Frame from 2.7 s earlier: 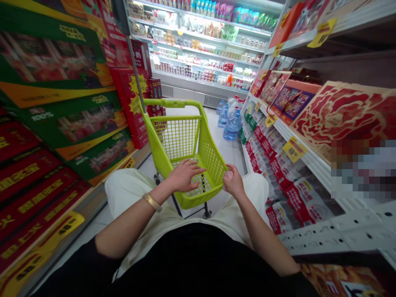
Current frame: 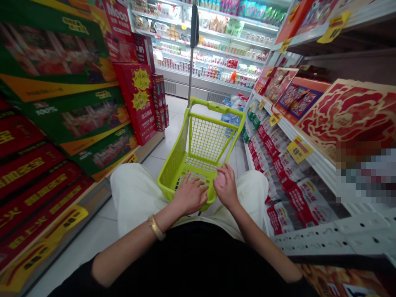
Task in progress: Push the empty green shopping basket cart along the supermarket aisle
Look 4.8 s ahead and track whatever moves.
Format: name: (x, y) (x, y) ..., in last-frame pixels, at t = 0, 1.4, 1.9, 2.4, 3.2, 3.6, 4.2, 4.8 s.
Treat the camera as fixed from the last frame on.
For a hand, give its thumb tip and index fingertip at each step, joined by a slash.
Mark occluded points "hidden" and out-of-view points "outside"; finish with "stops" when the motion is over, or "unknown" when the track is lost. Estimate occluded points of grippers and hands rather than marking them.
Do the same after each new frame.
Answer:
green shopping basket cart: (200, 153) (198, 153) (196, 153) (196, 153) (197, 153) (199, 154) (206, 156) (209, 158)
small pink cloth: (220, 179) (217, 194) (222, 171) (216, 195) (224, 168) (226, 168) (224, 193) (235, 167)
left hand: (206, 194)/(208, 190) (206, 196)/(209, 192) (205, 197)/(209, 194) (205, 197)/(209, 194) (206, 197)/(208, 198) (208, 198)/(209, 199) (209, 203)/(211, 199) (209, 208)/(211, 200)
right hand: (215, 180)/(216, 172) (210, 194)/(212, 183) (216, 172)/(219, 164) (209, 195)/(210, 185) (218, 167)/(220, 160) (221, 168)/(223, 162) (217, 191)/(219, 182) (229, 165)/(232, 160)

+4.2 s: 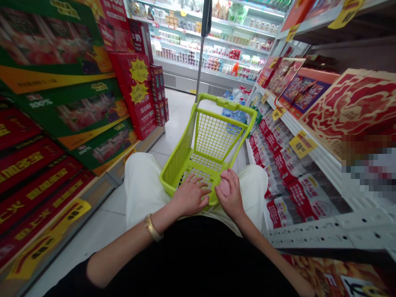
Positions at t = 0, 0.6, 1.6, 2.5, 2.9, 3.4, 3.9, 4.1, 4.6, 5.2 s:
small pink cloth: (225, 188) (236, 162) (223, 189) (236, 149) (235, 148) (225, 180) (224, 181) (218, 195) (223, 182) (226, 173)
left hand: (209, 197)/(211, 194) (209, 202)/(211, 194) (210, 206)/(212, 194) (212, 209)/(212, 197) (212, 209)/(212, 197) (212, 208)/(212, 196) (212, 207)/(212, 196) (211, 209)/(211, 198) (210, 214)/(212, 202) (209, 215)/(210, 204)
right hand: (217, 186)/(219, 177) (230, 160)/(233, 155) (217, 189)/(217, 181) (230, 150)/(231, 145) (231, 148)/(231, 144) (219, 178)/(219, 173) (217, 181)/(218, 175) (211, 195)/(210, 186) (216, 182)/(216, 175) (219, 171)/(219, 167)

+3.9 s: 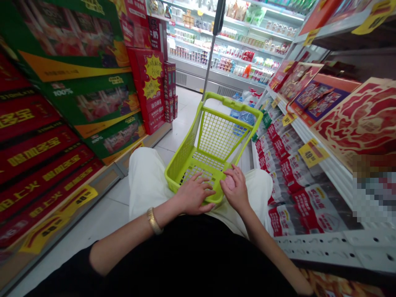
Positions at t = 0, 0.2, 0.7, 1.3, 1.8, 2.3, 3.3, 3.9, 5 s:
small pink cloth: (229, 182) (222, 196) (228, 183) (232, 174) (227, 181) (225, 186) (225, 182) (226, 180) (236, 163)
left hand: (214, 207)/(215, 195) (213, 208)/(213, 198) (212, 213)/(214, 202) (211, 214)/(213, 203) (209, 218)/(211, 207) (207, 211)/(213, 200) (218, 211)/(221, 171) (215, 205)/(222, 171) (209, 202)/(215, 167)
right hand: (222, 182)/(223, 176) (214, 194)/(215, 186) (220, 182)/(221, 175) (225, 172)/(225, 167) (221, 179)/(221, 174) (219, 183)/(218, 179) (220, 179)/(219, 177) (220, 178)/(219, 175) (230, 161)/(230, 160)

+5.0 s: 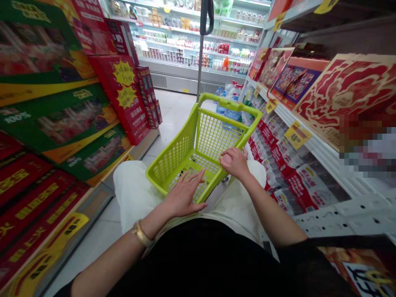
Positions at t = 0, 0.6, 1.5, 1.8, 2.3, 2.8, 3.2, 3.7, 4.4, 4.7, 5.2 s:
green shopping basket cart: (204, 151) (205, 152) (204, 152) (205, 152) (205, 152) (208, 151) (209, 151) (211, 151) (218, 152) (222, 152) (223, 152)
small pink cloth: (226, 159) (221, 168) (228, 160) (226, 162) (229, 160) (219, 172) (229, 160) (233, 157) (222, 175) (212, 190) (215, 188)
left hand: (205, 205)/(205, 168) (204, 206)/(204, 170) (203, 206)/(204, 170) (203, 207)/(204, 171) (204, 207)/(205, 170) (206, 208)/(206, 171) (207, 207)/(206, 170) (207, 207)/(207, 171) (211, 205)/(212, 169) (213, 192)/(213, 166) (205, 181)/(210, 164)
right hand: (220, 159)/(220, 158) (215, 166)/(215, 164) (222, 159)/(222, 157) (219, 161)/(220, 160) (222, 158)/(223, 157) (213, 171)/(213, 170) (223, 158)/(223, 158) (227, 155)/(227, 155) (215, 173)/(216, 173) (206, 188)/(206, 186) (209, 185)/(209, 184)

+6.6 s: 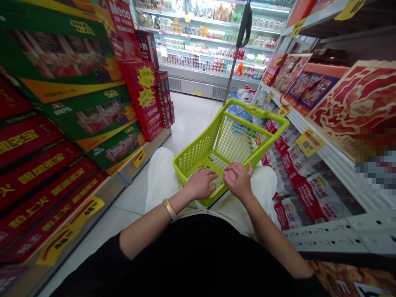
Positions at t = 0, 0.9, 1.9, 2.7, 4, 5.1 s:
small pink cloth: (230, 176) (233, 174) (244, 166) (247, 162) (250, 159) (236, 174)
right hand: (226, 172)/(225, 171) (228, 171)/(228, 171) (239, 162)/(238, 162) (241, 160)/(240, 160) (245, 157)/(245, 157) (231, 171)/(231, 170)

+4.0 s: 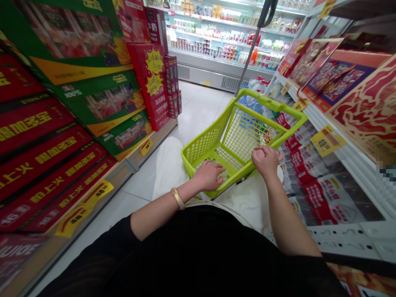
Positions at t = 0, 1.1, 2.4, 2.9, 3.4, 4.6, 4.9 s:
small pink cloth: (259, 154) (244, 169) (253, 162) (231, 178) (247, 166) (232, 178) (247, 166)
right hand: (254, 152)/(254, 152) (238, 165)/(238, 165) (246, 158)/(247, 158) (228, 174)/(226, 172) (241, 162)/(241, 162) (226, 175)/(226, 174) (241, 162)/(241, 162)

